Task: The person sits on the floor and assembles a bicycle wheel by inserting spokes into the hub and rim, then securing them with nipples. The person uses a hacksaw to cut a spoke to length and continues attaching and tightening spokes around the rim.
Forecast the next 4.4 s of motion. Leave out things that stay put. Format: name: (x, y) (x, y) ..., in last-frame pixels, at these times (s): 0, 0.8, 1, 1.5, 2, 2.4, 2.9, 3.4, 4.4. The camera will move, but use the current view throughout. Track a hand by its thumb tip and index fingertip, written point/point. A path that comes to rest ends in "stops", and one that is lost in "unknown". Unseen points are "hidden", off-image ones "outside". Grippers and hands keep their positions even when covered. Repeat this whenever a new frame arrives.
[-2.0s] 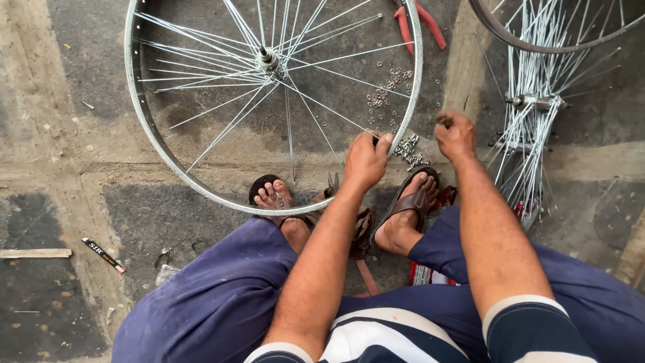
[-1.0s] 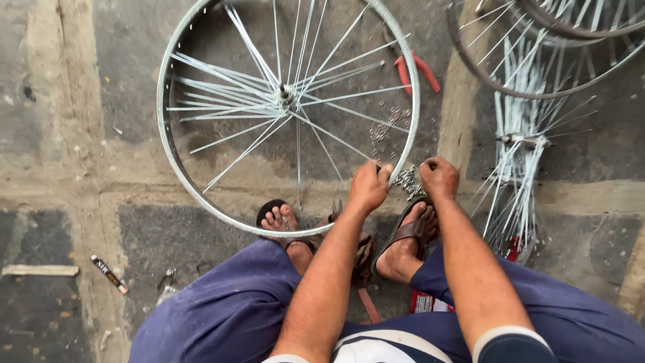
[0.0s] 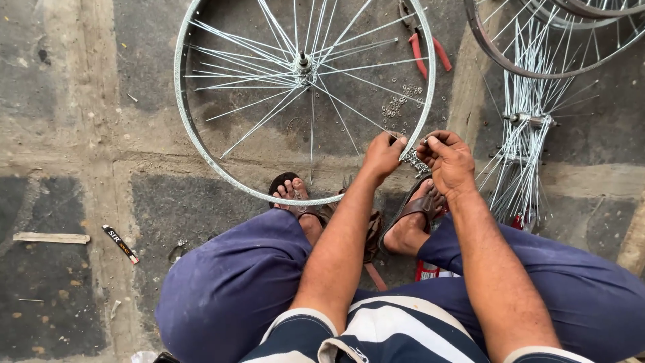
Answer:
small silver spoke nipple: (421, 141) (414, 153) hidden hidden hidden hidden hidden hidden hidden
left hand: (405, 139)/(399, 142) (402, 135)/(396, 146) (385, 123)/(379, 129) (379, 140)/(365, 132) (394, 129)/(402, 136) (392, 129)/(404, 134) (393, 130)/(406, 136) (397, 132)/(404, 138) (408, 132)/(409, 127)
right hand: (433, 138)/(432, 135) (420, 147)/(422, 141) (419, 142)/(420, 136) (423, 135)/(426, 128) (419, 138)/(424, 132) stops

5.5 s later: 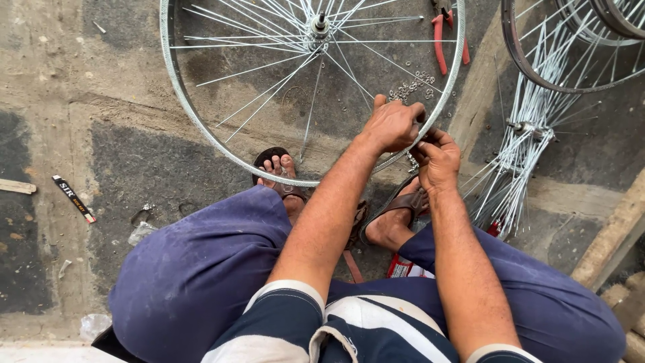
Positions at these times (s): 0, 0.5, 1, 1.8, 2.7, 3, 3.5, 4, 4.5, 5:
left hand: (414, 126)/(418, 121) (417, 125)/(418, 119) (416, 129)/(418, 119) (399, 99)/(389, 85) (411, 135)/(411, 133) (412, 133)/(408, 133) (414, 125)/(407, 129) (392, 103)/(371, 86) (387, 136)/(381, 131) (400, 116)/(393, 118)
right hand: (421, 141)/(425, 128) (420, 142)/(424, 128) (419, 142)/(423, 129) (421, 145)/(423, 132) (419, 138)/(424, 130) (417, 140)/(424, 129) (412, 140)/(421, 128) (420, 140)/(424, 129) (428, 126)/(430, 120) (413, 134)/(425, 126)

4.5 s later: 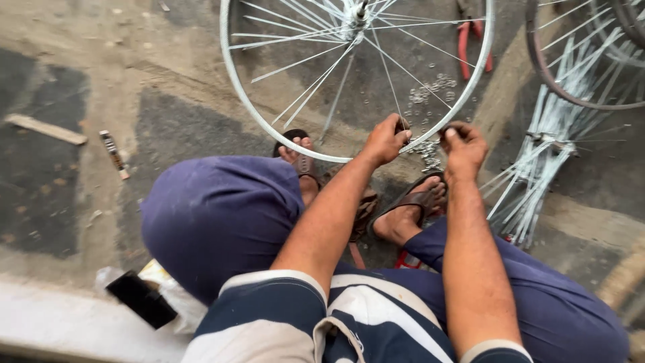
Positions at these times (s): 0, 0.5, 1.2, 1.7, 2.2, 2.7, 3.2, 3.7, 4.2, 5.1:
silver bicycle wheel with hub and loose spokes: (357, 26) (349, 23) (346, 29) (345, 26) (347, 18) (356, 20) (357, 27) (359, 24) (356, 26) (361, 24)
left hand: (409, 132)/(403, 128) (424, 112)/(416, 115) (425, 111)/(415, 118) (424, 111)/(416, 118) (432, 117)/(421, 120) (428, 122)/(421, 104) (426, 124)/(416, 104) (427, 128)/(423, 126) (430, 121)/(419, 125) (434, 122)/(430, 121)
right hand: (449, 128)/(452, 122) (434, 132)/(447, 125) (434, 133)/(443, 128) (433, 133)/(444, 126) (434, 131)/(437, 125) (432, 135)/(438, 129) (429, 137)/(435, 130) (429, 138)/(433, 132) (393, 134)/(391, 125) (398, 147)/(401, 143)

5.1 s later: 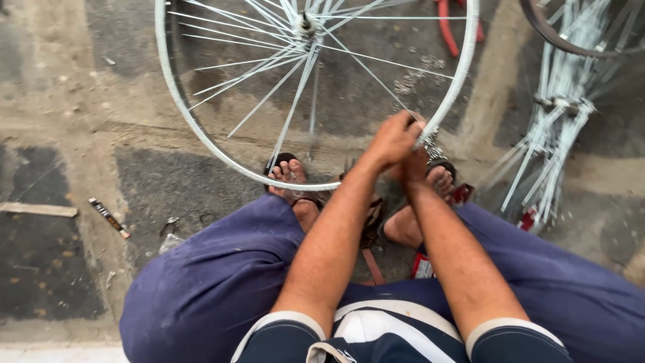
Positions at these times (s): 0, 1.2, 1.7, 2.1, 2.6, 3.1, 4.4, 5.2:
silver bicycle wheel with hub and loose spokes: (315, 34) (315, 42) (312, 38) (313, 39) (310, 30) (326, 47) (320, 68) (342, 29)
small silver spoke nipple: hidden hidden hidden hidden (441, 128) (439, 142) hidden hidden
left hand: (423, 122)/(420, 120) (421, 132)/(410, 141) (418, 134)/(414, 135) (418, 134)/(410, 142) (415, 111)/(414, 124) (418, 117)/(411, 119) (420, 131)/(423, 111) (438, 119)/(448, 102)
right hand: (395, 146)/(397, 141) (435, 129)/(443, 137) (444, 131)/(444, 137) (438, 132)/(443, 138) (452, 121)/(454, 119) (442, 144)/(443, 138) (440, 122)/(441, 115) (459, 116)/(464, 110)

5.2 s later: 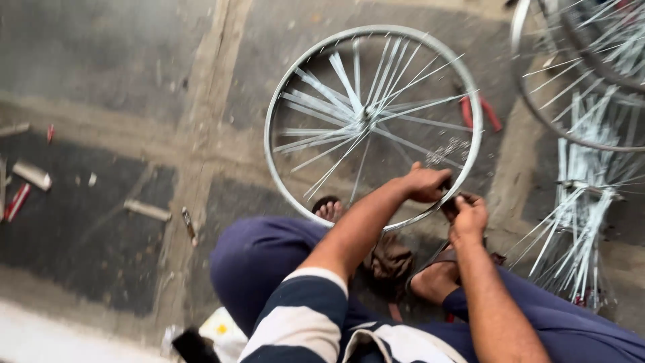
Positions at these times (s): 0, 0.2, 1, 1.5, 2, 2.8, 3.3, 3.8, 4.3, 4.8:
silver bicycle wheel with hub and loose spokes: (372, 127) (374, 125) (374, 125) (373, 126) (370, 129) (366, 133) (371, 132) (373, 138) (373, 139) (353, 134)
left hand: (440, 193)/(448, 183) (441, 196)/(447, 186) (348, 152)/(348, 150) (372, 162)/(358, 158) (410, 143)/(394, 125) (400, 166)/(397, 164) (334, 158)/(322, 148) (339, 169)/(337, 166) (406, 210)/(403, 216) (422, 195)/(418, 200)
right hand: (460, 198)/(464, 194) (461, 199)/(464, 195) (459, 197)/(464, 192) (459, 196)/(463, 191) (459, 195)/(459, 187) (453, 192)/(456, 189) (458, 194)/(460, 190) (456, 193)/(458, 190) (461, 187)/(464, 183) (444, 208)/(446, 202)

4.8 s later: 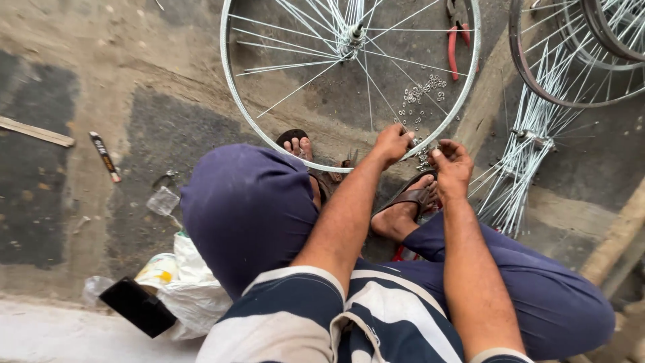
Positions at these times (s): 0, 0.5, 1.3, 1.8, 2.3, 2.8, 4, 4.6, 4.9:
silver bicycle wheel with hub and loose spokes: (351, 44) (358, 43) (361, 42) (360, 46) (366, 55) (370, 51) (375, 59) (373, 55) (372, 54)
left hand: (413, 134)/(407, 138) (429, 130)/(423, 134) (428, 131)/(421, 139) (428, 143)/(425, 144) (430, 146)/(416, 149) (434, 146)/(419, 149) (434, 153)/(428, 154) stops
right hand: (436, 151)/(439, 145) (435, 148)/(448, 142) (434, 151)/(446, 145) (433, 156)/(438, 148) (459, 150)/(465, 144) (432, 174)/(439, 166) (422, 129)/(425, 125) (432, 145)/(433, 144) (469, 153)/(470, 150)

